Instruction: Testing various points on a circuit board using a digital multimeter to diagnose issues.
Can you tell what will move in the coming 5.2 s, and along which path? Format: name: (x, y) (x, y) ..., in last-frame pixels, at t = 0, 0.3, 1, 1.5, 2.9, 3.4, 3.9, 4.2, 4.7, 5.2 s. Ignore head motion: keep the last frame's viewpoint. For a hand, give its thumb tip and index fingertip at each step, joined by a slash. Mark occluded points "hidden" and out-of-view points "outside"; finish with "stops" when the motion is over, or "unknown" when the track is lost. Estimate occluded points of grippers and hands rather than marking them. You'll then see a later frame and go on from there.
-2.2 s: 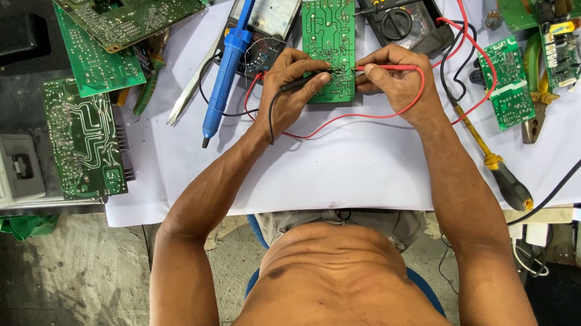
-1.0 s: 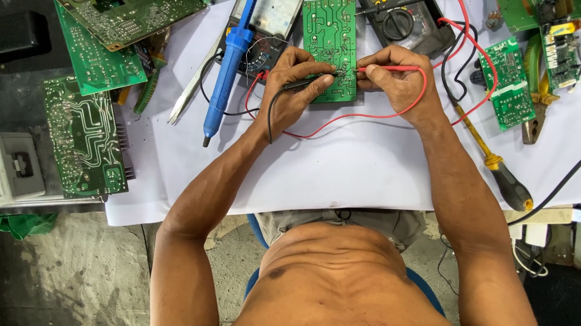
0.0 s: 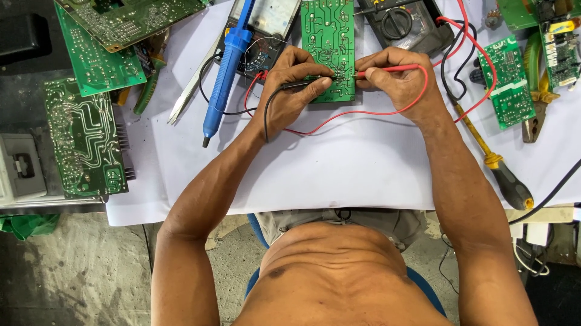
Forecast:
right hand: (370, 71)/(361, 72) (366, 69)/(359, 69) (364, 67)/(358, 66) (366, 64)/(359, 66) (364, 71)/(358, 68) (363, 67)/(357, 66) (363, 67)/(357, 65) (356, 75)/(350, 71) stops

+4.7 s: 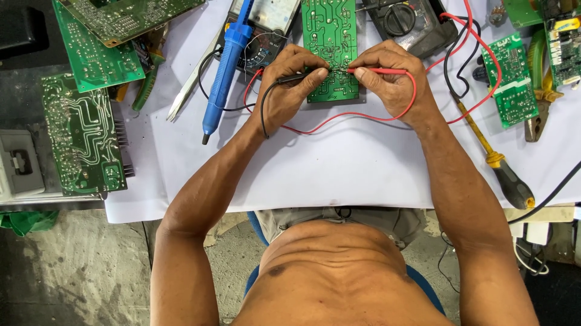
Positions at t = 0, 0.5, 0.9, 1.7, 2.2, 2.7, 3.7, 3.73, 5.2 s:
black multimeter probe: (298, 76) (297, 77) (299, 80) (301, 81) (303, 84) (304, 86) (303, 84) (303, 84) (296, 80)
left hand: (325, 72)/(328, 68) (325, 72)/(328, 72) (326, 76)/(331, 73) (329, 78)/(333, 73) (331, 81)/(335, 73) (331, 85)/(336, 77) (331, 85)/(336, 79) (331, 86)/(336, 79) (323, 75)/(327, 76)
right hand: (357, 70)/(351, 67) (357, 73)/(351, 70) (362, 74)/(355, 73) (362, 72)/(355, 71) (364, 73)/(358, 72) (367, 77)/(358, 75) (364, 78)/(357, 77) (364, 78)/(357, 77) (353, 80)/(349, 78)

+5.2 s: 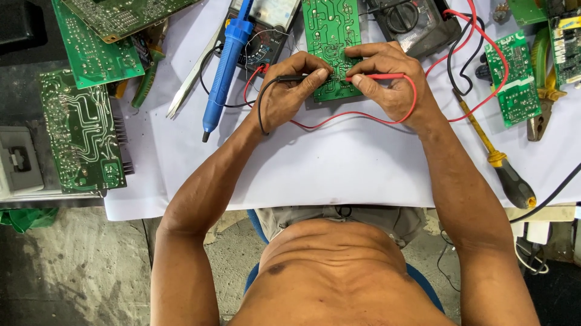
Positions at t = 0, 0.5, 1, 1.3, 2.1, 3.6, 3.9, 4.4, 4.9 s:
red multimeter probe: (375, 77) (374, 74) (369, 77) (369, 79) (370, 80) (368, 75) (368, 78) (363, 84) (361, 83)
left hand: (324, 73)/(329, 73) (323, 71)/(326, 70) (324, 69)/(323, 70) (324, 80)/(326, 74) (320, 80)/(320, 77) (317, 70)/(317, 70) (311, 76)/(309, 77) stops
right hand: (355, 78)/(350, 76) (354, 76)/(350, 73) (348, 79)/(347, 74) (347, 81)/(347, 75) (347, 84)/(347, 77) (350, 76)/(345, 67) (349, 78)/(345, 72) (342, 85)/(340, 77) (342, 83)/(338, 74)

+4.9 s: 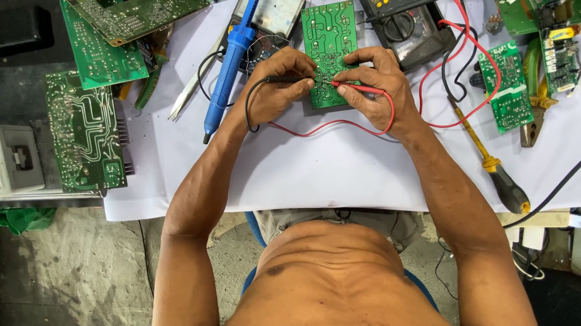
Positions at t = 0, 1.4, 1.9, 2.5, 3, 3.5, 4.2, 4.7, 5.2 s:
red multimeter probe: (359, 88) (359, 87) (352, 94) (350, 96) (347, 96) (346, 99) (349, 93) stops
right hand: (340, 88)/(337, 79) (340, 87)/(337, 76) (334, 89)/(331, 80) (330, 90)/(329, 80) (328, 91)/(327, 78) (326, 96)/(325, 86) (330, 91)/(327, 82) (330, 89)/(328, 81) (331, 86)/(329, 77)

